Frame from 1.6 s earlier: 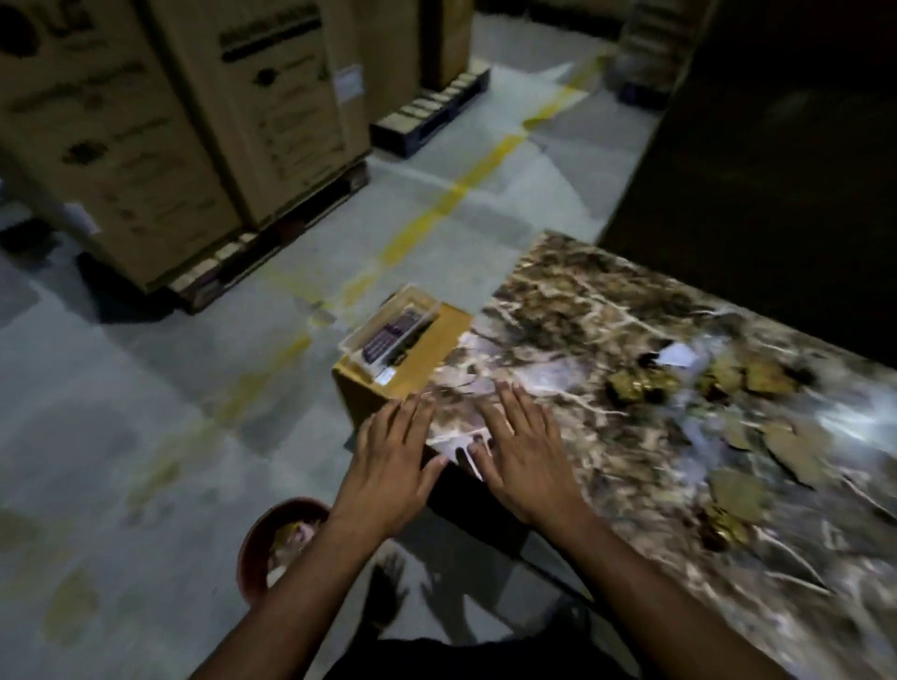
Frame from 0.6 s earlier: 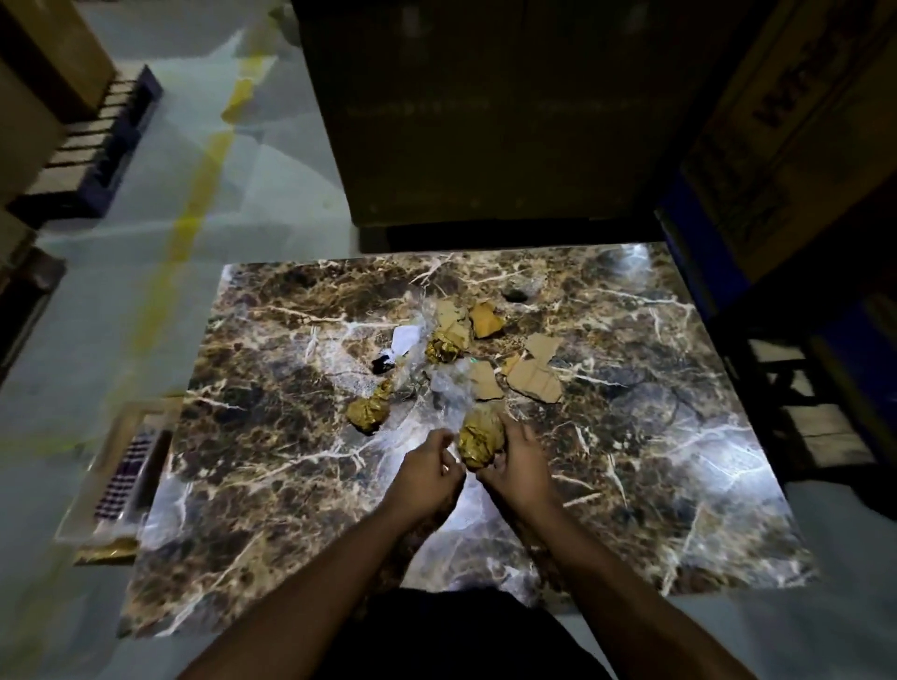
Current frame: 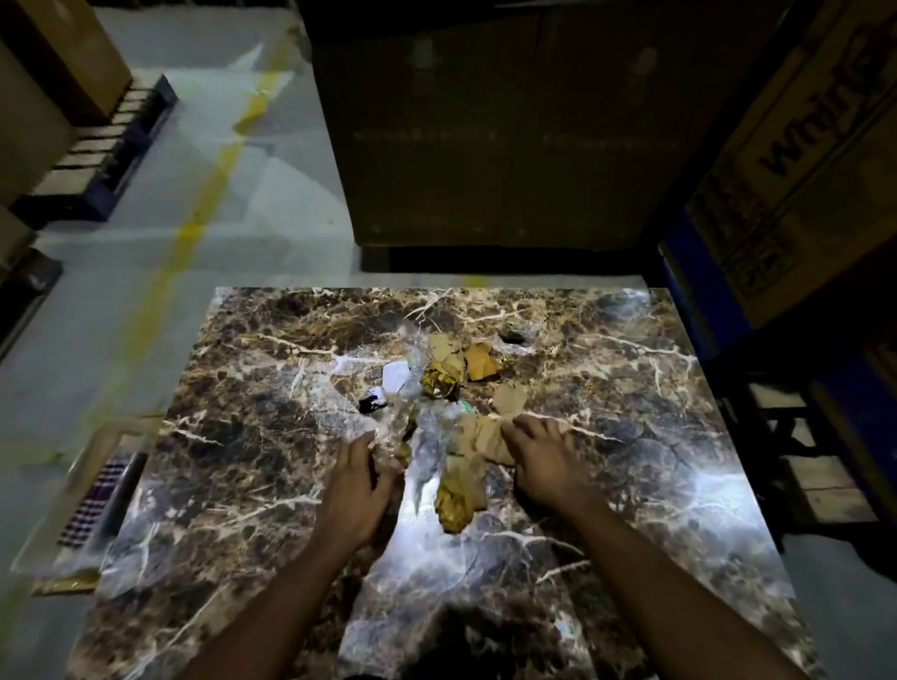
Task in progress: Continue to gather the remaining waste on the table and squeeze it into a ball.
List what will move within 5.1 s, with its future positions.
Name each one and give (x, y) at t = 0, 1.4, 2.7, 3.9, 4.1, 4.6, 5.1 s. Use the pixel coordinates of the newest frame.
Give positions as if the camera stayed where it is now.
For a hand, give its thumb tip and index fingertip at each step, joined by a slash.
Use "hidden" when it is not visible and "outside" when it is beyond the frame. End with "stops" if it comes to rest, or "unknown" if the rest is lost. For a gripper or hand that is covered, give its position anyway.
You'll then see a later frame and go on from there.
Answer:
bunch of crumpled plastic, tape and paper waste: (439, 414) (445, 406) (433, 380) (463, 364) (463, 364) (212, 504) outside
left hand: (391, 462)/(375, 437) (425, 394)/(419, 367) (430, 385)/(426, 370) (466, 369)/(465, 346) (464, 373)/(466, 364) (178, 503)/(196, 494) outside
right hand: (524, 462)/(507, 424) (450, 464)/(471, 409) (439, 383)/(443, 375) (467, 363)/(453, 329) (472, 363)/(448, 339) (203, 466)/(172, 442) outside

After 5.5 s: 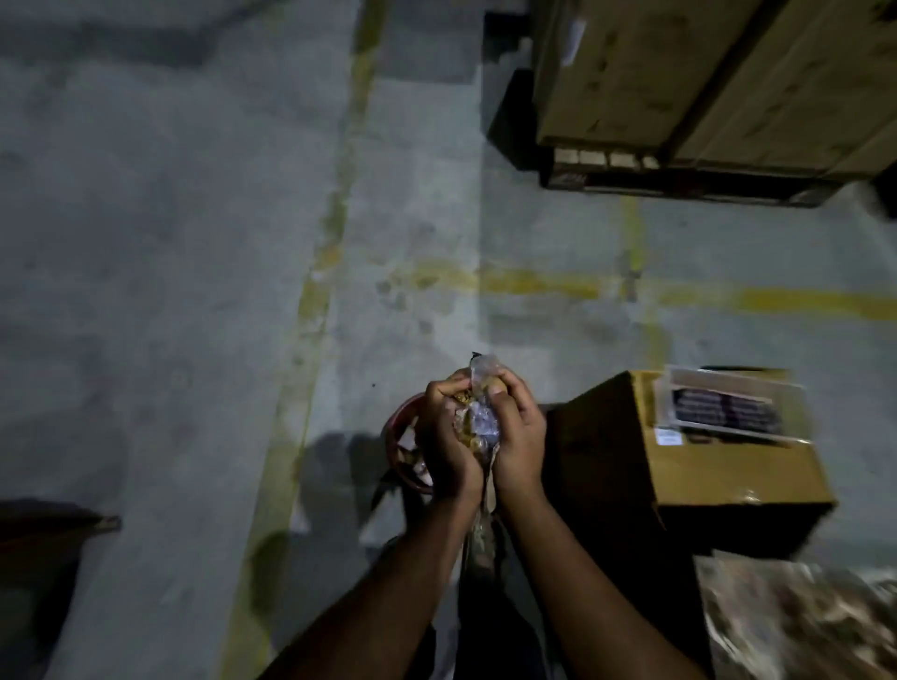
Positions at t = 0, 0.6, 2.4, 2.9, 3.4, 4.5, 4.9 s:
bunch of crumpled plastic, tape and paper waste: (476, 411) (435, 418) (445, 436) (445, 436) (445, 436) hidden hidden
left hand: (455, 389)/(473, 385) (424, 412)/(426, 402) (424, 433)/(418, 389) unknown
right hand: (485, 388)/(482, 374) (438, 403)/(435, 398) (435, 429)/(438, 399) (602, 491)/(638, 431) outside outside outside

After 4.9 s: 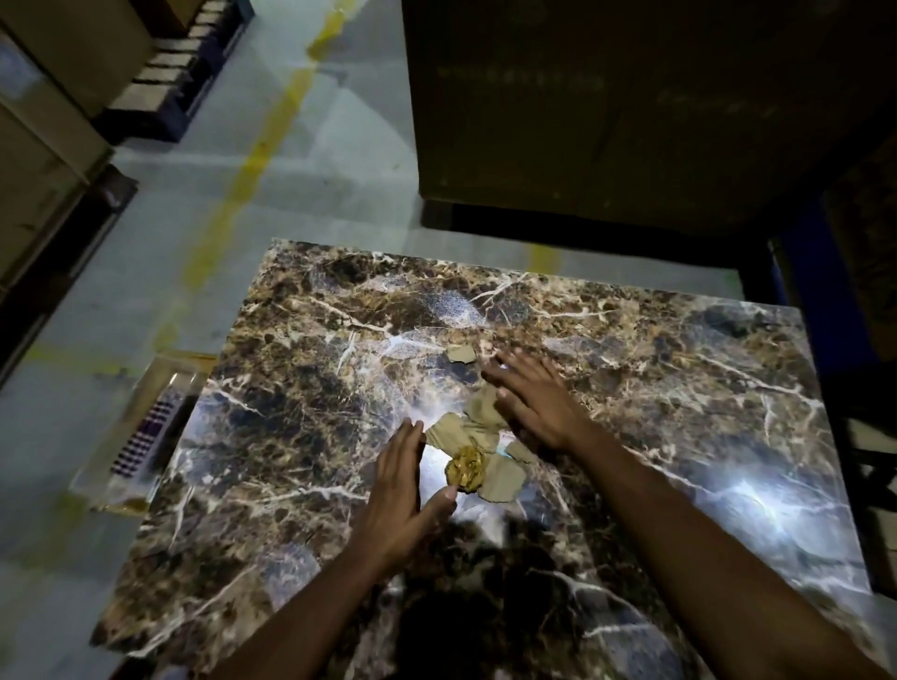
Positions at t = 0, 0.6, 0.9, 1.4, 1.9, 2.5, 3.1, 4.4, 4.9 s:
bunch of cardboard scraps with a yellow tape wad: (476, 446) (488, 422) (482, 415) (494, 407) (494, 398) (573, 419) (600, 477) outside outside
left hand: (453, 485)/(420, 421) (481, 394)/(474, 352) (493, 410)/(472, 372) (486, 390)/(510, 376) (496, 384)/(509, 369) (524, 437)/(503, 391) (527, 480)/(513, 462) outside outside
right hand: (500, 386)/(486, 360) (463, 460)/(518, 377) (469, 432)/(488, 375) (487, 403)/(490, 383) (502, 382)/(498, 360) (556, 414)/(546, 413) (582, 477)/(573, 477) outside outside

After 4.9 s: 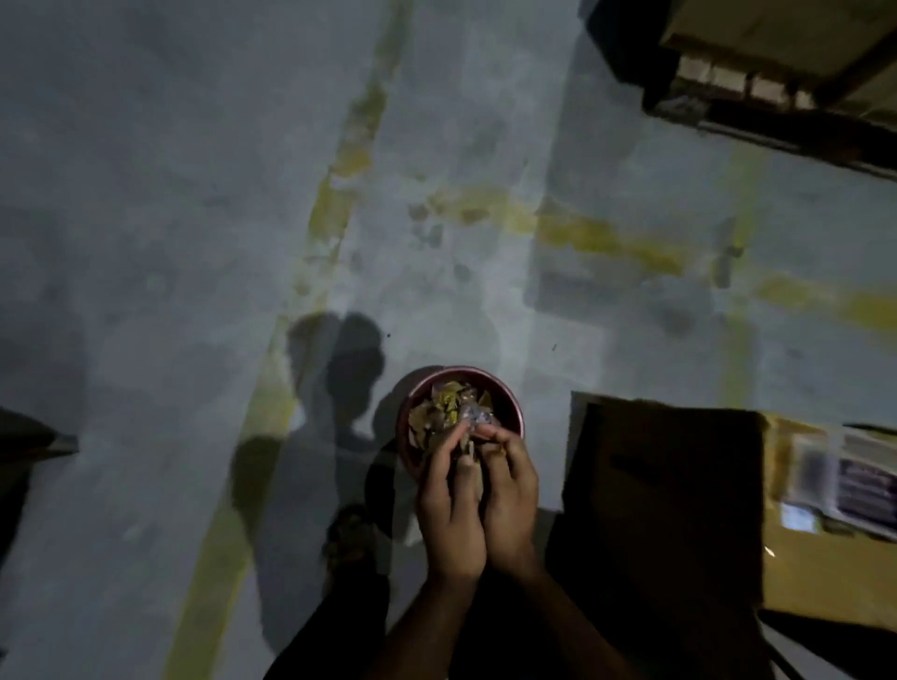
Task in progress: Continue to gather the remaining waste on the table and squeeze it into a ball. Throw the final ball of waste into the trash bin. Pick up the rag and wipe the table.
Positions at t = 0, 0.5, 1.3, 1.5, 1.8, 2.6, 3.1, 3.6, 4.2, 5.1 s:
bunch of cardboard scraps with a yellow tape wad: (474, 456) (466, 411) (466, 411) (466, 411) (466, 411) (466, 411) hidden hidden hidden hidden
purple and white checked rag: (869, 491) (869, 491) (869, 491) (869, 491) (869, 491) (869, 491) (869, 491) (869, 491) outside outside
left hand: (469, 452)/(469, 420) (422, 412)/(405, 393) (454, 457)/(444, 414) (454, 445)/(445, 404) (466, 521)/(483, 449) unknown
right hand: (486, 444)/(474, 428) (495, 400)/(491, 387) (465, 437)/(472, 405) (468, 443)/(479, 411) (503, 549)/(529, 476) outside unknown

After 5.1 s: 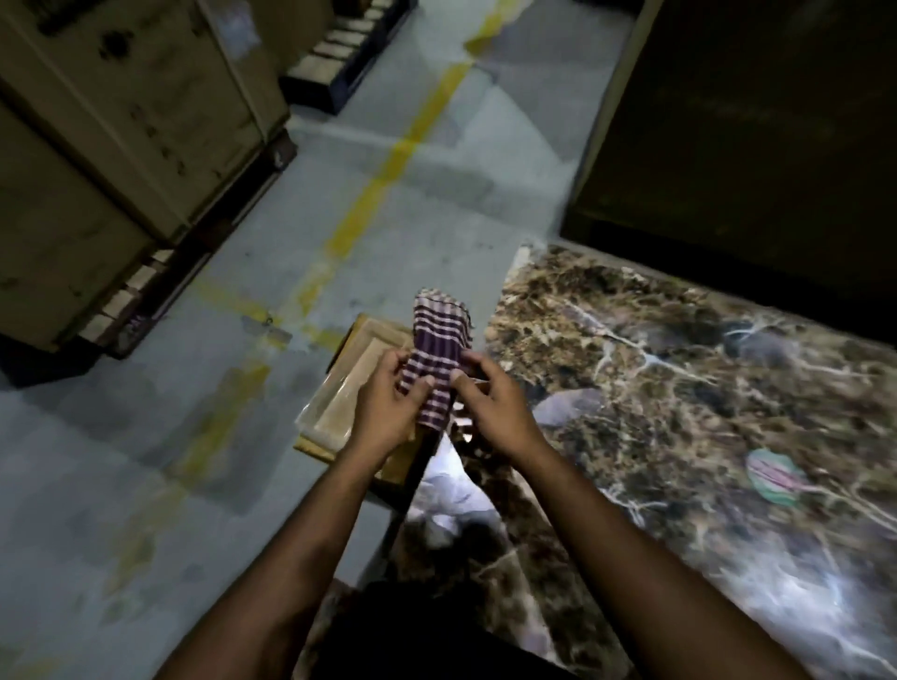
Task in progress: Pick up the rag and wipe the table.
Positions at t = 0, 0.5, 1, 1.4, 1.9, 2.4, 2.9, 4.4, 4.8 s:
purple and white checked rag: (436, 358) (556, 361) (579, 347) (588, 412) (593, 397) (561, 376) (552, 335) (566, 281) (569, 309)
left hand: (432, 378)/(421, 362) (563, 391)/(545, 365) (598, 381)/(595, 357) (600, 401)/(570, 381) (582, 421)/(563, 383) (554, 346)/(555, 333) (495, 344)/(475, 320) (511, 382)/(508, 349) (503, 412)/(505, 370)
right hand: (448, 375)/(454, 360) (600, 372)/(574, 388) (608, 376)/(594, 383) (640, 376)/(627, 392) (644, 402)/(611, 369) (598, 401)/(595, 384) (591, 338)/(613, 320) (535, 269)/(553, 245) (535, 294)/(554, 269)

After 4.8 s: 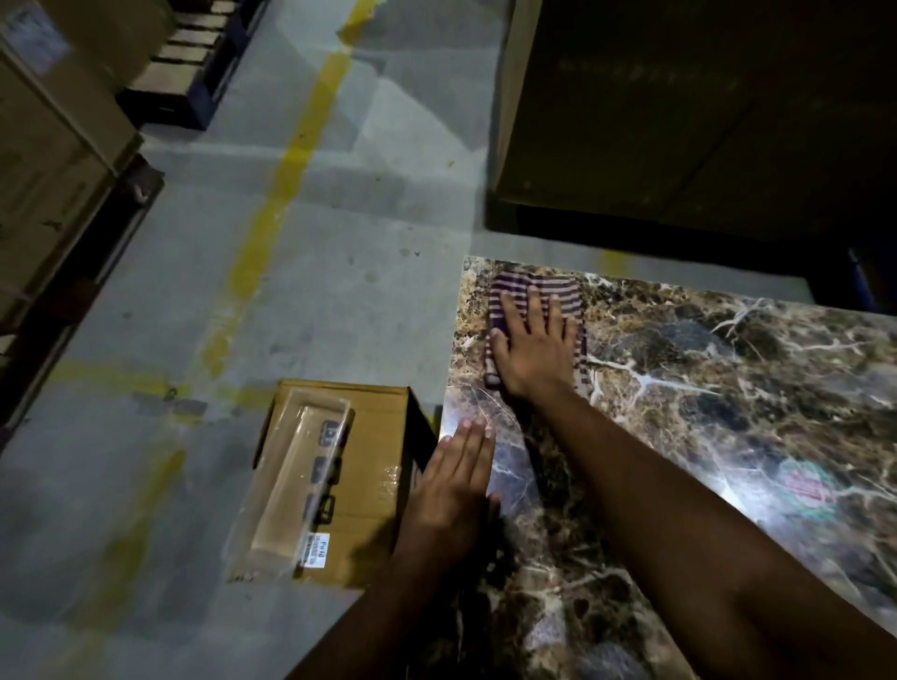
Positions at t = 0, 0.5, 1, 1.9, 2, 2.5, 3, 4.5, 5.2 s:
purple and white checked rag: (535, 331) (523, 372) (493, 438) (482, 590) (503, 622) outside outside (590, 417) (597, 325)
left hand: (494, 491)/(483, 433) (502, 566)/(488, 498) (496, 614)/(479, 555) outside outside outside outside (506, 435)/(494, 388) (524, 359)/(514, 321)
right hand: (497, 328)/(512, 291) (482, 370)/(496, 329) (446, 442)/(456, 393) (430, 616)/(423, 550) (460, 645)/(453, 572) outside/(454, 637) outside/(490, 632) (551, 415)/(558, 371) (567, 329)/(569, 293)

